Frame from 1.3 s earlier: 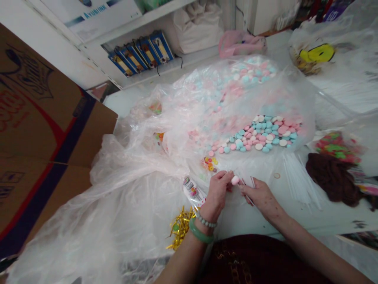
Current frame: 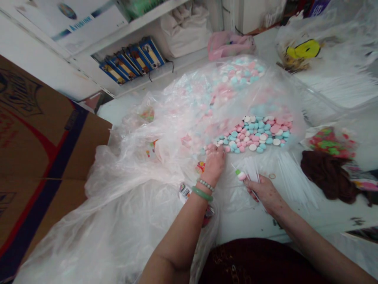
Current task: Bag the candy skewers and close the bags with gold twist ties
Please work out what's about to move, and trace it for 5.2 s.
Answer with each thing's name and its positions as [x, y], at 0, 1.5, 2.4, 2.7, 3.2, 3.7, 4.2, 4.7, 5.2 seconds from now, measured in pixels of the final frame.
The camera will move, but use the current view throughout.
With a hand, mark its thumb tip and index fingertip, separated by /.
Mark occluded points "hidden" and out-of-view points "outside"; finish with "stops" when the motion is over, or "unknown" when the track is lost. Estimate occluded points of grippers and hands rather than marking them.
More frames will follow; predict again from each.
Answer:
candy skewer: [242, 176] [244, 173] [232, 184] [233, 185] [232, 183] [232, 184] [235, 179] [240, 175] [240, 176]
bundle of white sticks: [254, 178] [257, 174] [246, 187] [245, 185] [241, 183] [241, 183] [246, 179] [253, 176] [253, 177]
pink marshmallow: hidden hidden [220, 170] [220, 172] [225, 174] [226, 177] [231, 174] [235, 171] [235, 172]
left hand: [223, 153]/[226, 152] [218, 158]/[222, 153] [220, 168]/[221, 164] [221, 169]/[223, 165] [226, 172]/[229, 168] [224, 172]/[228, 172] [225, 174]/[226, 168] [211, 179]/[215, 177] [208, 175]/[209, 173]
right hand: [244, 181]/[247, 184] [246, 179]/[249, 182] [238, 190]/[239, 194] [238, 190]/[241, 194] [235, 186]/[239, 193] [235, 187]/[239, 193] [236, 183]/[240, 186] [243, 182]/[247, 185] [242, 183]/[246, 185]

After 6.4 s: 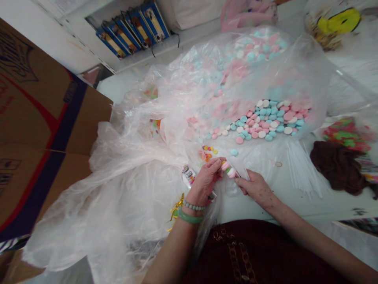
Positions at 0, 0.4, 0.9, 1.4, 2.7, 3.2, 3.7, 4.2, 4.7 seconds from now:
candy skewer: [230, 171] [232, 171] [257, 158] [258, 157] [235, 173] [236, 173] [232, 173] stops
bundle of white sticks: [242, 171] [242, 171] [271, 160] [273, 160] [249, 174] [248, 174] [242, 172] [244, 171] [241, 170]
pink marshmallow: [226, 166] [227, 167] [253, 153] [254, 153] [230, 169] stops
orange gummy candy: [223, 163] [225, 164] [252, 149] [253, 148] [226, 166] [227, 167] hidden hidden hidden
left hand: [222, 160]/[226, 163] [228, 161]/[228, 165] [236, 154]/[236, 150] [240, 142]/[243, 140] [219, 157]/[221, 155] [221, 159]/[223, 156] [228, 159]/[229, 160] [226, 158]/[228, 163] [224, 158]/[225, 161]
right hand: [237, 180]/[234, 181] [237, 177]/[237, 181] [259, 166]/[262, 168] [260, 165]/[264, 166] [243, 180]/[243, 184] [242, 180]/[241, 183] [240, 178]/[238, 180] [239, 179]/[240, 181] [235, 180]/[238, 182]

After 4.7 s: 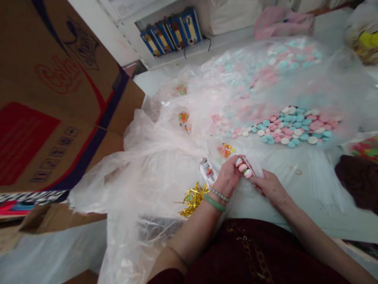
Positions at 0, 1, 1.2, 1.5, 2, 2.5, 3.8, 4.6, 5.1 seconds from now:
candy skewer: [246, 170] [176, 165] [174, 161] stops
bundle of white sticks: [256, 170] [175, 171] [183, 172] [200, 173] [254, 177] [273, 163] [282, 164] stops
single white stick: hidden hidden hidden [195, 183] [234, 169] [261, 161] hidden hidden hidden
pink marshmallow: [243, 167] [184, 159] [173, 157] stops
pale pink marshmallow: [239, 163] [183, 154] [173, 153] stops
left hand: [241, 155]/[242, 158] [180, 190]/[182, 187] [170, 191]/[174, 192] [195, 177]/[195, 182] [232, 165]/[228, 170] [233, 126]/[238, 124] [245, 158]/[247, 159] [243, 158]/[245, 156] [250, 155]/[253, 155]
right hand: [250, 178]/[252, 180] [178, 182]/[177, 184] [184, 184]/[184, 187] [197, 186]/[197, 189] [240, 176]/[240, 180] [262, 160]/[261, 160] [267, 163]/[270, 163] stops

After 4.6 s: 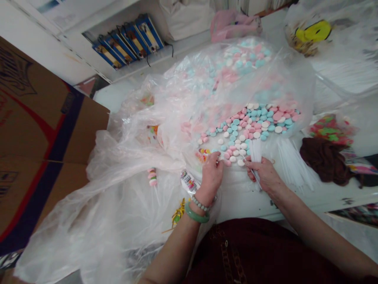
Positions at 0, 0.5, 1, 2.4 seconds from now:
bundle of white sticks: [256, 159] [255, 157] [255, 158] [235, 171]
pink marshmallow: hidden hidden [231, 157] [209, 165]
left hand: [222, 161]/[223, 159] [229, 156]/[232, 155] [226, 162]/[233, 155] [209, 160]/[210, 158]
right hand: [244, 162]/[246, 160] [243, 161]/[245, 160] [243, 162]/[245, 161] [231, 180]/[229, 181]

